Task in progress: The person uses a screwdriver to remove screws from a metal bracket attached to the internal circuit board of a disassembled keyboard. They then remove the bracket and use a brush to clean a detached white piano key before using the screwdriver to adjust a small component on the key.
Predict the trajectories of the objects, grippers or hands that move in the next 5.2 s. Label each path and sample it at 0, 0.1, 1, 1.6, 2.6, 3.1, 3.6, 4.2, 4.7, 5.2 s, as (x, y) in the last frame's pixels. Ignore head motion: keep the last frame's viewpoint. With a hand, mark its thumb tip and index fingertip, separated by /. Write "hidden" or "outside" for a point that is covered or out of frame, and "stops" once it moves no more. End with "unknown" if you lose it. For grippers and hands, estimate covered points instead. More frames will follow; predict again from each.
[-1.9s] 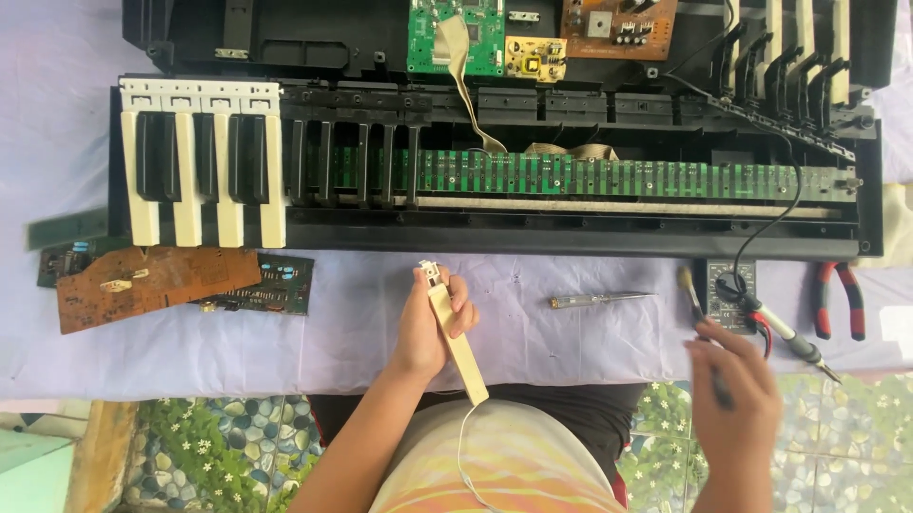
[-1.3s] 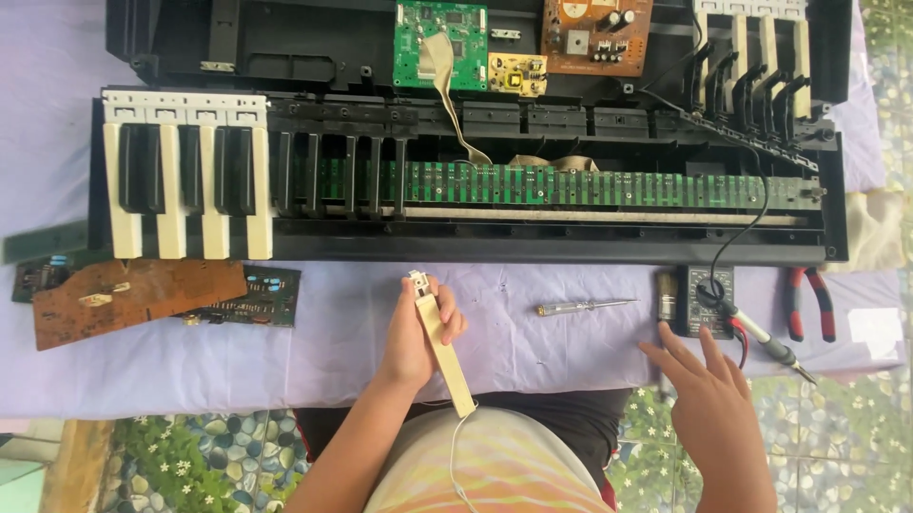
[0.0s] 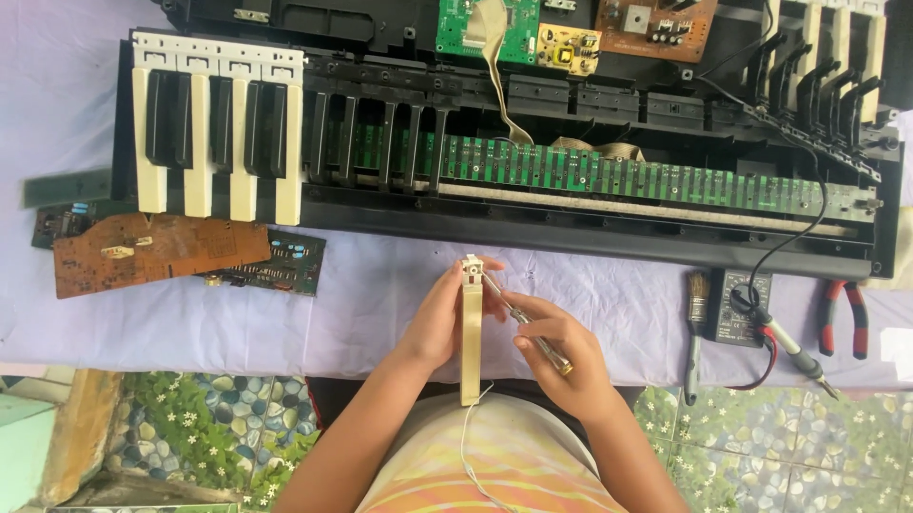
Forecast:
clear-handled tester screwdriver: (525, 321) (529, 322) (550, 317) (549, 330) (566, 331) (566, 328) (560, 334) (566, 331) (566, 332) (572, 320)
left hand: (458, 264)/(500, 267) (458, 264)/(501, 267) (451, 272)/(504, 253) (456, 272)/(510, 264) (479, 290)/(508, 259) (484, 292)/(513, 260) (483, 290)/(512, 262) (484, 289)/(514, 265) (490, 291)/(518, 268) (487, 289)/(520, 269)
right hand: (519, 337)/(520, 334) (524, 333)/(526, 332) (541, 315)/(545, 306) (530, 328)/(534, 318) (564, 335)/(557, 327) (556, 331)/(551, 323) (550, 336)/(545, 331) (560, 334)/(555, 329) (563, 341)/(558, 338) (574, 326)/(566, 320)

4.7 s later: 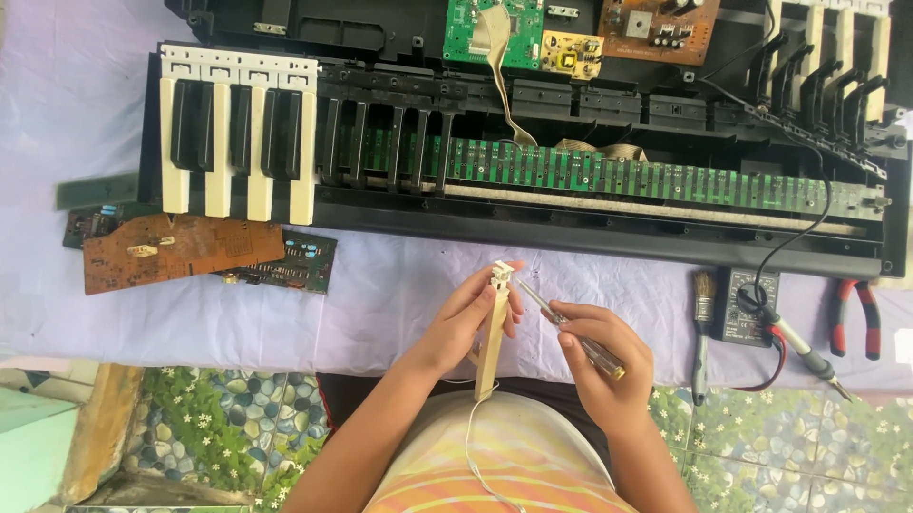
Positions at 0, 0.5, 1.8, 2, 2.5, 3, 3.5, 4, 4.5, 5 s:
clear-handled tester screwdriver: (568, 326) (574, 315) (574, 319) (577, 318) (567, 324) (582, 325) (586, 337) (562, 339) (576, 333) (581, 337)
left hand: (494, 286)/(522, 265) (491, 284)/(524, 266) (499, 287)/(528, 269) (495, 290)/(525, 267) (497, 289)/(523, 267) (505, 290)/(533, 275) (512, 302)/(529, 276) (483, 290)/(516, 270) (491, 294)/(518, 271) (494, 297)/(520, 274)
right hand: (565, 334)/(559, 332) (576, 320)/(568, 315) (575, 321)/(571, 320) (577, 316)/(575, 319) (568, 334)/(565, 327) (583, 335)/(578, 324) (586, 341)/(583, 335) (557, 344)/(557, 341) (569, 334)/(572, 333) (579, 338)/(580, 338)

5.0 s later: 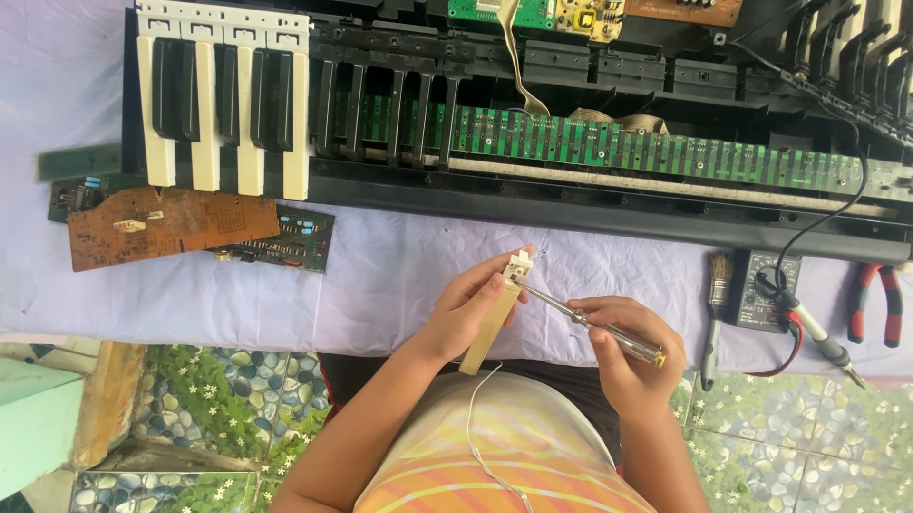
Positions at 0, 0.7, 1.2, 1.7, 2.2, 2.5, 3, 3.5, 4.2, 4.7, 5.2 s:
clear-handled tester screwdriver: (591, 322) (601, 321) (573, 309) (577, 303) (580, 310) (585, 306) (608, 305) (599, 309) (593, 311) (612, 311) (599, 323)
left hand: (499, 277)/(527, 252) (498, 276)/(527, 246) (495, 271)/(520, 245) (498, 268)/(518, 238) (499, 271)/(519, 244) (503, 279)/(522, 251) (510, 282)/(532, 257) (512, 281)/(535, 252) (514, 284)/(535, 254) (513, 281)/(536, 256) (489, 257)/(517, 242)
right hand: (589, 323)/(590, 323) (605, 322)/(600, 323) (559, 313)/(563, 303) (567, 312)/(572, 302) (573, 318)/(572, 308) (593, 312)/(578, 304) (630, 309)/(604, 307) (614, 315)/(590, 308) (606, 317)/(588, 309) (635, 308)/(612, 312) (625, 328)/(604, 323)

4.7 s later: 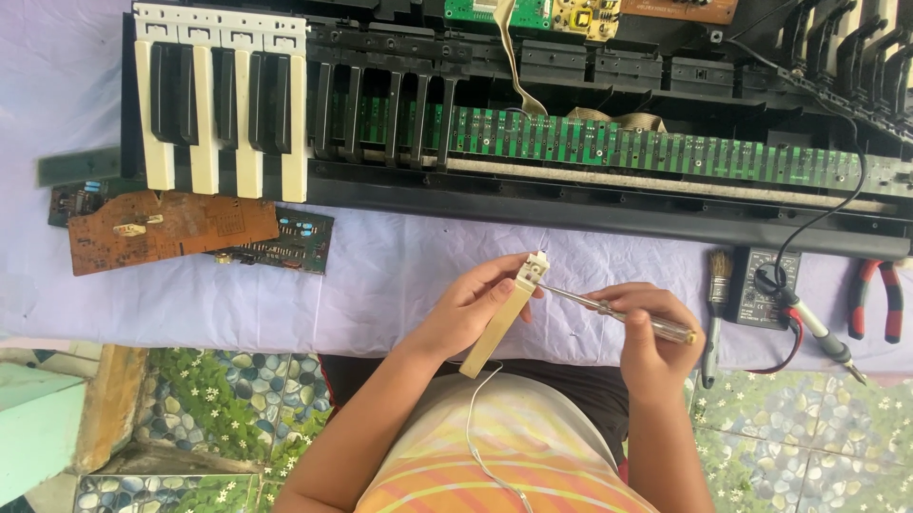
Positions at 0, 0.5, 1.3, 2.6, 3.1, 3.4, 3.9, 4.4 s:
cream-white piano key: (504, 316) (488, 306) (479, 300) (480, 304) (478, 305) (477, 307) (476, 306) (468, 329)
clear-handled tester screwdriver: (612, 311) (599, 323) (533, 345) (484, 352) (519, 357) (522, 352) (492, 356) (686, 334)
left hand: (513, 281)/(536, 256) (489, 258)/(517, 243) (465, 246)/(515, 244) (476, 251)/(530, 270) (472, 248)/(525, 253) (474, 254)/(519, 256) (471, 256)/(517, 257) (559, 375)/(573, 333)
right hand: (635, 308)/(612, 312) (624, 327)/(604, 323) (529, 346)/(526, 330) (456, 351)/(477, 355) (495, 349)/(505, 354) (502, 341)/(507, 354) (468, 344)/(493, 359) (727, 313)/(691, 335)

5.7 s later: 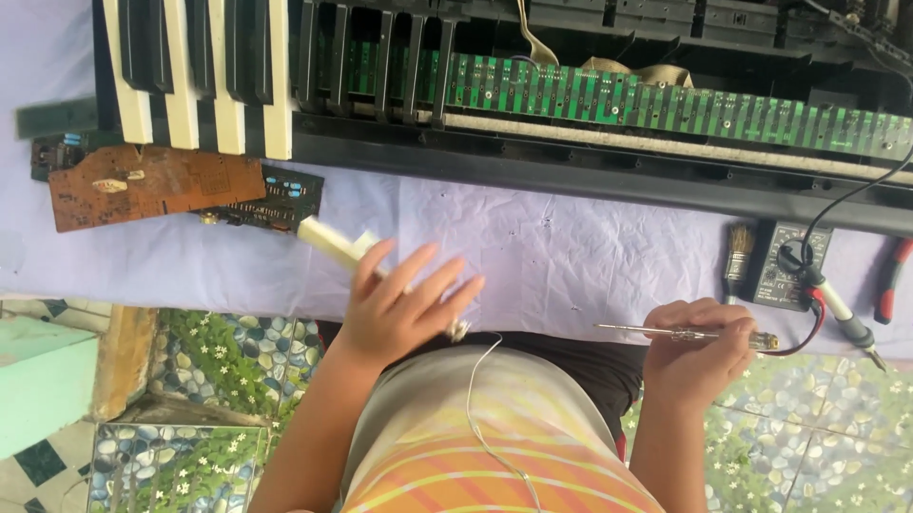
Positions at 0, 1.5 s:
cream-white piano key: (375, 274) (457, 263)
clear-handled tester screwdriver: (689, 335) (575, 304)
left hand: (470, 277)/(480, 281) (438, 236)/(430, 224)
right hand: (745, 315)/(697, 328) (566, 296)/(551, 293)

